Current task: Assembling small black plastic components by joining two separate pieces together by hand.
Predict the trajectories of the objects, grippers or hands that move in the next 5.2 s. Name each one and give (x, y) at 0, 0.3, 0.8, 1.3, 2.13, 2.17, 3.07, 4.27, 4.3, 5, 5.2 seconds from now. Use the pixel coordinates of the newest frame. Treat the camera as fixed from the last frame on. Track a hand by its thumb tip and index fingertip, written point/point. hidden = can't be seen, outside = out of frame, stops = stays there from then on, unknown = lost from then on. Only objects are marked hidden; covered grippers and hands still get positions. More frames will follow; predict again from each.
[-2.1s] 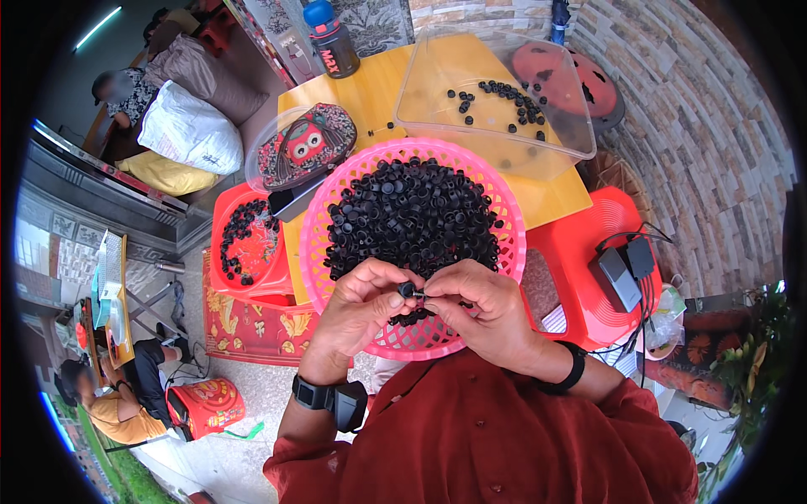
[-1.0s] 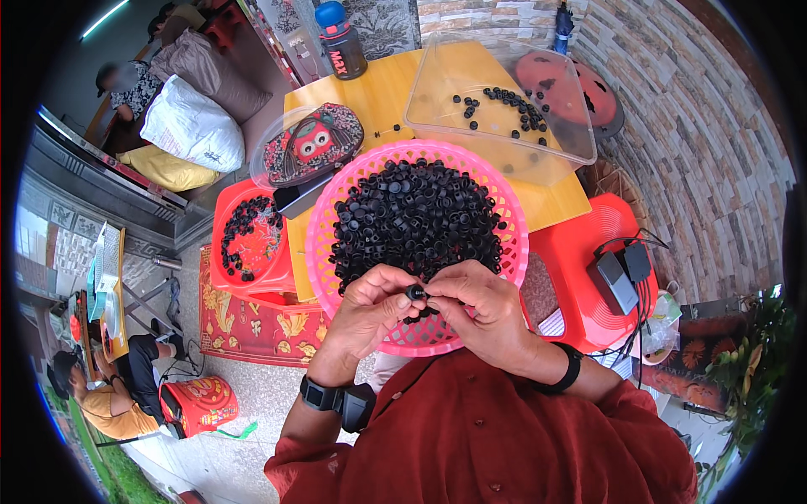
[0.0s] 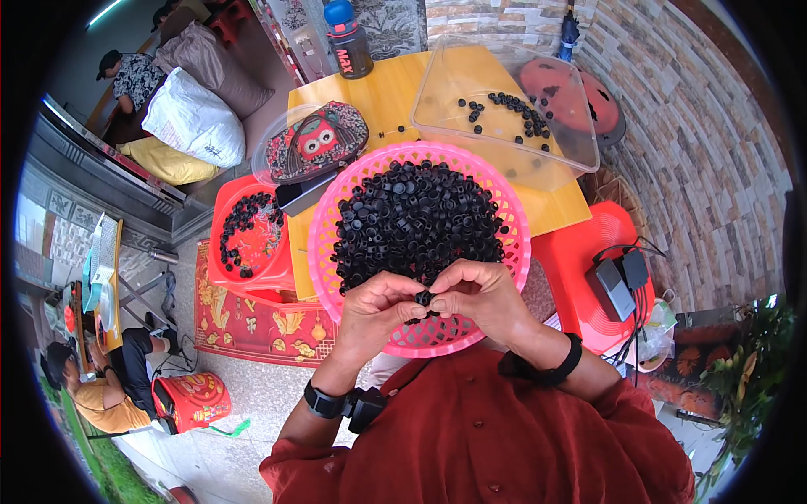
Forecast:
black plastic cap: (424, 299) (422, 296) (425, 297) (426, 301) (421, 299) (422, 299) (461, 231) hidden hidden hidden hidden
left hand: (420, 306)/(418, 289) (419, 303)/(419, 285) (420, 304)/(421, 288) (423, 306)/(424, 295) (416, 304)/(416, 291) (415, 304)/(416, 292) (414, 286)/(382, 240) (373, 270)/(349, 244) (373, 271)/(350, 246) (367, 277)/(358, 254) (370, 276)/(359, 254)
right hand: (434, 302)/(434, 291) (435, 299)/(436, 288) (435, 301)/(433, 291) (436, 303)/(437, 296) (427, 300)/(413, 286) (427, 301)/(412, 286) (461, 243)/(460, 224) (452, 307)/(435, 303) (457, 304)/(444, 298) (441, 309)/(439, 305) (441, 311)/(441, 308)

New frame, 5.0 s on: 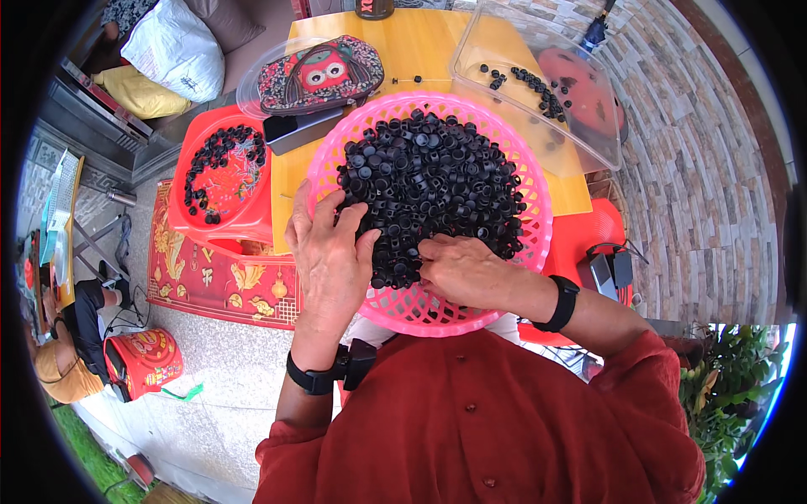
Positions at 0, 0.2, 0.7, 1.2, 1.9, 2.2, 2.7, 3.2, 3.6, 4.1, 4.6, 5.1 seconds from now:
small black plastic wheel piece: hidden hidden hidden hidden hidden (397, 219) (409, 229) (392, 238) (399, 238) stops
left hand: (367, 236)/(360, 208) (370, 236)/(363, 208) (372, 238)/(363, 213) (375, 227)/(376, 199) (394, 221)/(395, 210) (403, 224)/(400, 213) (413, 235)/(406, 228) (392, 243)/(384, 229) (399, 246)/(390, 230) stops
right hand: (439, 281)/(436, 277) (438, 283)/(437, 279) (436, 288)/(430, 283) (437, 283)/(429, 273) (541, 183)/(541, 178) (537, 193)/(532, 192) (542, 191)/(539, 188) (517, 214)/(524, 212) (531, 204)/(532, 201) (535, 197)/(537, 192) (532, 195)/(535, 194) (525, 196)/(528, 189)

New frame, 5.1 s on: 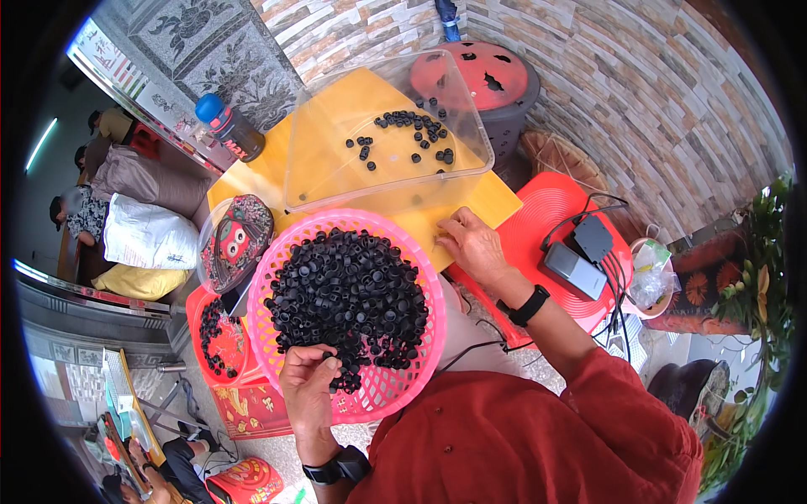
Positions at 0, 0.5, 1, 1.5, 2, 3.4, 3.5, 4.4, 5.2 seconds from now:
thin metal pin: hidden hidden hidden hidden hidden (442, 223) (429, 253) (397, 285) (368, 338)
left hand: (333, 360)/(319, 354) (338, 358)/(326, 351) (337, 357)/(325, 349) (341, 355)/(328, 348) (339, 355)/(328, 349) (324, 361)/(311, 347) (333, 355)/(328, 341) (339, 351)/(341, 355) (362, 343)/(375, 343)
right hand: (445, 237)/(445, 228) (437, 244)/(437, 235) (436, 232)/(435, 224) (465, 221)/(458, 208) (469, 220)/(459, 209) (447, 229)/(444, 228) (436, 255)/(431, 250) (412, 287)/(411, 284) (377, 339)/(370, 329)

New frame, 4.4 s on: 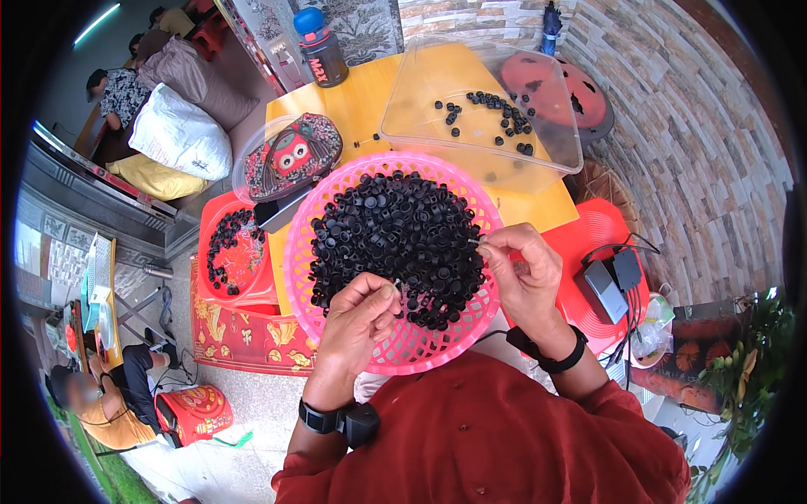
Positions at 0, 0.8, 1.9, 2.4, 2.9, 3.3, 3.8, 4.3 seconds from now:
small black plastic wheel piece: hidden hidden (395, 303) (401, 299) (409, 311) (414, 299) (454, 283) (454, 278)
thin metal pin: (475, 242) (425, 287) (399, 300) (412, 301) (414, 300) (416, 299) (455, 284) (451, 282)
left hand: (390, 291)/(390, 296) (416, 290)/(424, 295) (386, 301)/(393, 290) (390, 300)/(396, 286) (403, 311)/(407, 300) (402, 294)/(400, 283) (399, 255)/(390, 232) (396, 248)/(392, 233)
right hand: (487, 249)/(492, 244) (434, 290)/(430, 277) (409, 302)/(404, 294) (428, 305)/(424, 297) (424, 313)/(418, 307) (417, 311)/(414, 291) (448, 298)/(462, 282) (458, 288)/(464, 276)

